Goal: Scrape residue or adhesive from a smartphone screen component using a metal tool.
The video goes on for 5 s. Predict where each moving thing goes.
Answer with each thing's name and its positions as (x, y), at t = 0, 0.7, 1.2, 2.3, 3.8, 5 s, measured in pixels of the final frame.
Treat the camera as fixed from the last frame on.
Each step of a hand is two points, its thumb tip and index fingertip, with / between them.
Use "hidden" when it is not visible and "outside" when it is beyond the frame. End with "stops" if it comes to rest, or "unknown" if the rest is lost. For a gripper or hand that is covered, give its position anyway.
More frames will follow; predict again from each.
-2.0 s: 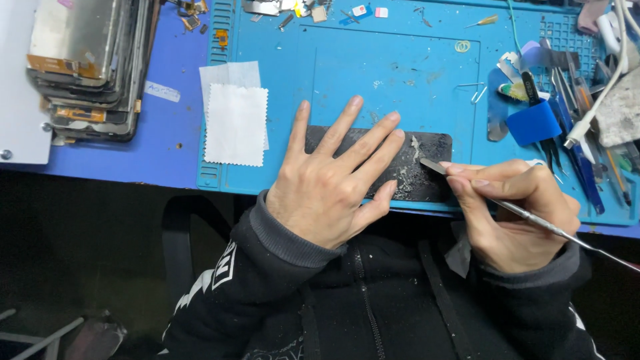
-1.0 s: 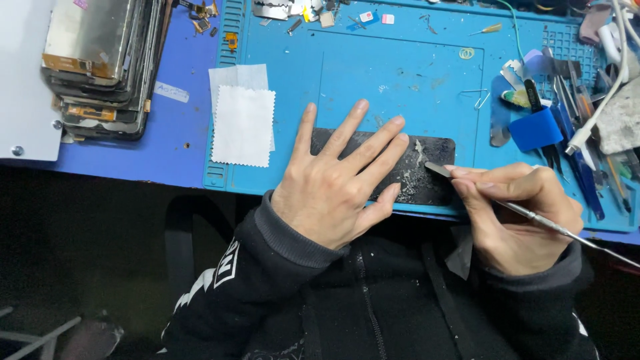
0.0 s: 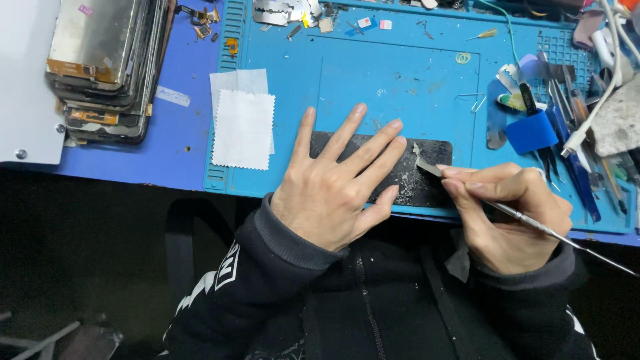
metal scraping spatula: (527, 220) (536, 220) (533, 216) (531, 208) (531, 212) (539, 203)
right hand: (452, 175)/(485, 191) (460, 176)/(492, 200) (457, 172)/(487, 191) (460, 182)/(483, 192) (460, 178)/(483, 190) (473, 175)/(502, 162)

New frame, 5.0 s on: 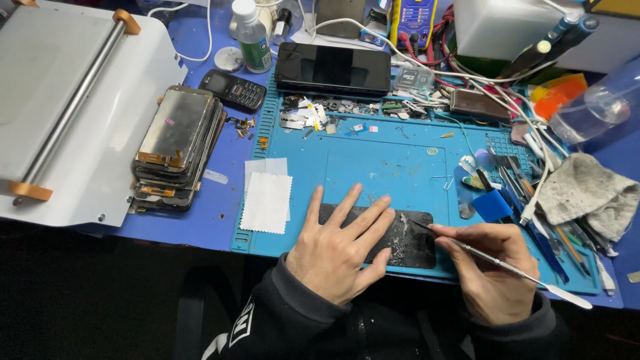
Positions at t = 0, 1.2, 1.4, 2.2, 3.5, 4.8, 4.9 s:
metal scraping spatula: (500, 263) (510, 246) (508, 255) (501, 264) (498, 262) (499, 266) (495, 266)
right hand: (447, 241)/(466, 230) (449, 234)/(473, 234) (448, 238)/(473, 245) (439, 242)/(468, 252) (436, 241)/(466, 253) (440, 243)/(470, 251) (432, 242)/(460, 254)

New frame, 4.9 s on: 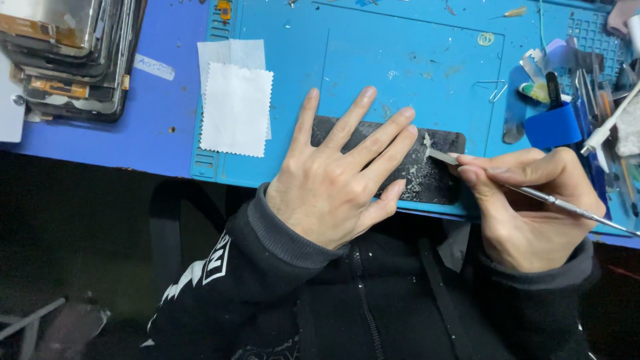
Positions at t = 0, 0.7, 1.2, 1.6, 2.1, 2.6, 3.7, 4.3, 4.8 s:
right hand: (468, 163)/(505, 181) (480, 165)/(524, 179) (479, 167)/(521, 180) (467, 161)/(508, 182) (474, 166)/(515, 180) (473, 166)/(512, 182) (467, 166)/(502, 188) (471, 166)/(507, 181) (464, 160)/(503, 174)

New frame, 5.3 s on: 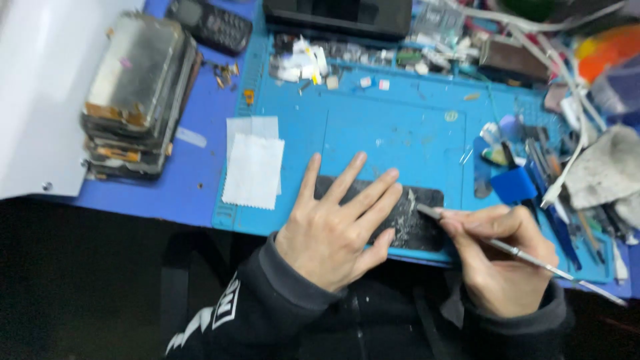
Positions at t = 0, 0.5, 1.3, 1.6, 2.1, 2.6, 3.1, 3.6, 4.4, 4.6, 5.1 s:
metal scraping spatula: (518, 253) (505, 246) (506, 244) (507, 245) (514, 244) (510, 244) (508, 247) (511, 250) (509, 251) (508, 251) (503, 247)
right hand: (448, 218)/(477, 237) (444, 222)/(464, 231) (443, 219)/(466, 229) (443, 218)/(467, 231) (444, 217)/(473, 232) (440, 214)/(472, 227) (441, 212)/(471, 225) (445, 213)/(476, 228) (442, 218)/(473, 229) (440, 216)/(470, 228) (437, 213)/(467, 226)

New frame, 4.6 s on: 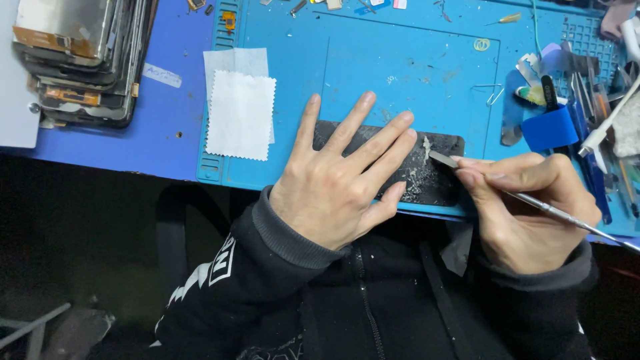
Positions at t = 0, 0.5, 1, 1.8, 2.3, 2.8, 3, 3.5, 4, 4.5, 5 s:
metal scraping spatula: (548, 208) (543, 203) (545, 204) (551, 208) (554, 209) (541, 205) (536, 201) (539, 204) (565, 183) (555, 189) (546, 183)
right hand: (466, 166)/(504, 181) (463, 164)/(500, 179) (464, 163)/(503, 181) (468, 164)/(505, 181) (473, 165)/(512, 182) (462, 166)/(494, 188) (463, 166)/(494, 181) (467, 172)/(491, 186) (488, 163)/(528, 149) (482, 165)/(514, 163) (474, 159)/(496, 167)

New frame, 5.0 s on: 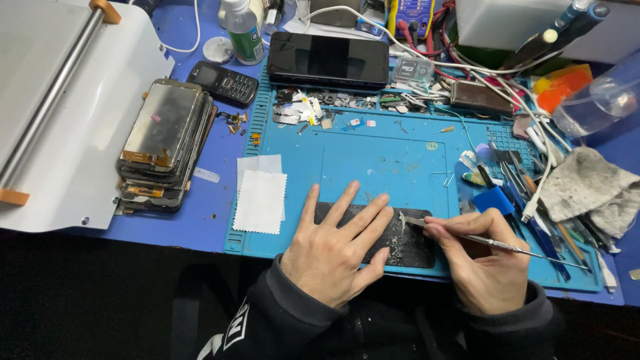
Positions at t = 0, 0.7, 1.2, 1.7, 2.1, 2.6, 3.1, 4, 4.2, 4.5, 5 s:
metal scraping spatula: (493, 243) (492, 247) (504, 256) (497, 259) (490, 259) (494, 261) (495, 262) (495, 258) (503, 259) stops
right hand: (437, 228)/(454, 233) (436, 230)/(452, 236) (439, 232)/(465, 249) (434, 233)/(462, 243) (430, 233)/(458, 245) (433, 233)/(460, 245) (435, 236)/(461, 253) (434, 236)/(458, 244) (443, 236)/(470, 244) stops

